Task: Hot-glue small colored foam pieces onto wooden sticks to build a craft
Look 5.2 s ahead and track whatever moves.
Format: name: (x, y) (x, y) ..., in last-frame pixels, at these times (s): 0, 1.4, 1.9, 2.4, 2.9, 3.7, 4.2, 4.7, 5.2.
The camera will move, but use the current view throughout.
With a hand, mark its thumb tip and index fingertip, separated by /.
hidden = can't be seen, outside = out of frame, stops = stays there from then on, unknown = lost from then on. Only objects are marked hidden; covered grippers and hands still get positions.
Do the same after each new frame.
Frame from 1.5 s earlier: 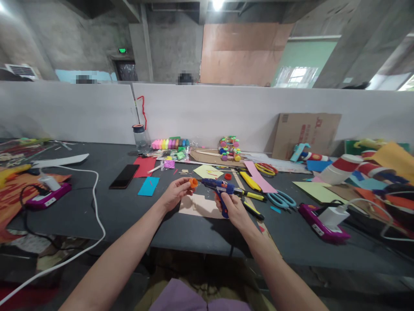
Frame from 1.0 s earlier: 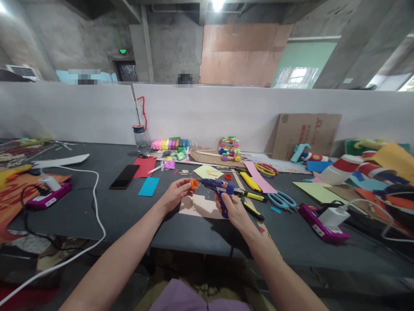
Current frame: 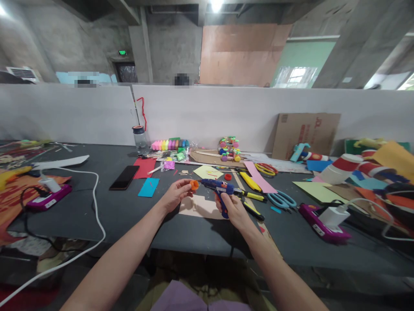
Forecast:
blue hot glue gun: (219, 187) (218, 188) (215, 188) (165, 189) (158, 192) (147, 197) stops
orange round cap piece: (194, 185) (192, 182) (185, 176) (128, 159) (156, 167) (204, 185) (204, 187) (205, 189) (206, 190)
left hand: (192, 185)/(194, 182) (189, 183)/(191, 178) (184, 178)/(185, 174) (125, 161)/(126, 158) (154, 169)/(153, 164) (202, 187)/(203, 182) (203, 188)/(203, 183) (204, 190)/(204, 185) (206, 193)/(206, 188)
right hand: (221, 192)/(217, 201) (221, 192)/(218, 203) (220, 191)/(214, 204) (164, 196)/(170, 191) (151, 195)/(152, 190) (213, 198)/(216, 191) (211, 195)/(209, 190) stops

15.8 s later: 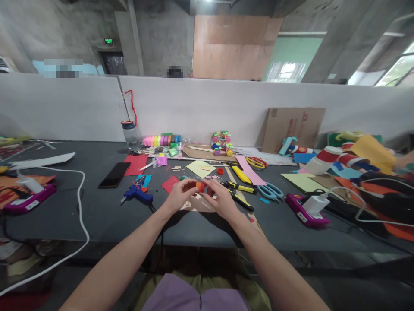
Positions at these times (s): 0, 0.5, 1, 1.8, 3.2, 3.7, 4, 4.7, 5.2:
red round cap piece: (202, 187) (203, 187) (203, 187) (202, 188) (203, 186) (202, 187) (204, 188) (203, 189) (211, 187)
left hand: (199, 188)/(199, 183) (201, 192)/(200, 184) (200, 189)/(199, 184) (201, 190)/(199, 184) (200, 190)/(200, 182) (199, 188)/(200, 184) (200, 190)/(200, 181) (202, 192)/(201, 185) (182, 176)/(184, 171)

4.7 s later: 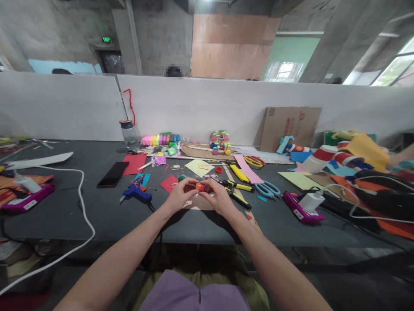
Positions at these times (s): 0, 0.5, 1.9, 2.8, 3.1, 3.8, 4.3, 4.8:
orange round cap piece: (199, 186) (202, 183) (195, 177) stops
red round cap piece: (202, 187) (209, 185) (199, 179) (199, 180) (199, 180) hidden hidden (198, 184)
left hand: (200, 190)/(199, 184) (180, 175)/(183, 170) (189, 181)/(192, 176) (191, 184)/(194, 177) (193, 183)/(194, 177) (193, 181)/(195, 175) (193, 180)/(195, 175) (195, 183)/(196, 176)
right hand: (199, 192)/(199, 185) (202, 188)/(203, 182) (192, 183)/(194, 176) (195, 184)/(194, 177) (194, 182)/(193, 175) (195, 182)/(193, 177) (195, 180)/(194, 175) (196, 176)/(193, 176)

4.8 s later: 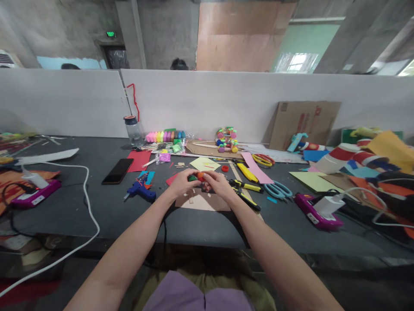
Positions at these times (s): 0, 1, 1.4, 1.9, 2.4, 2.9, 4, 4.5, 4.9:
red round cap piece: (204, 183) (204, 183) (204, 179) (203, 175) (202, 175) (202, 175) (203, 176) stops

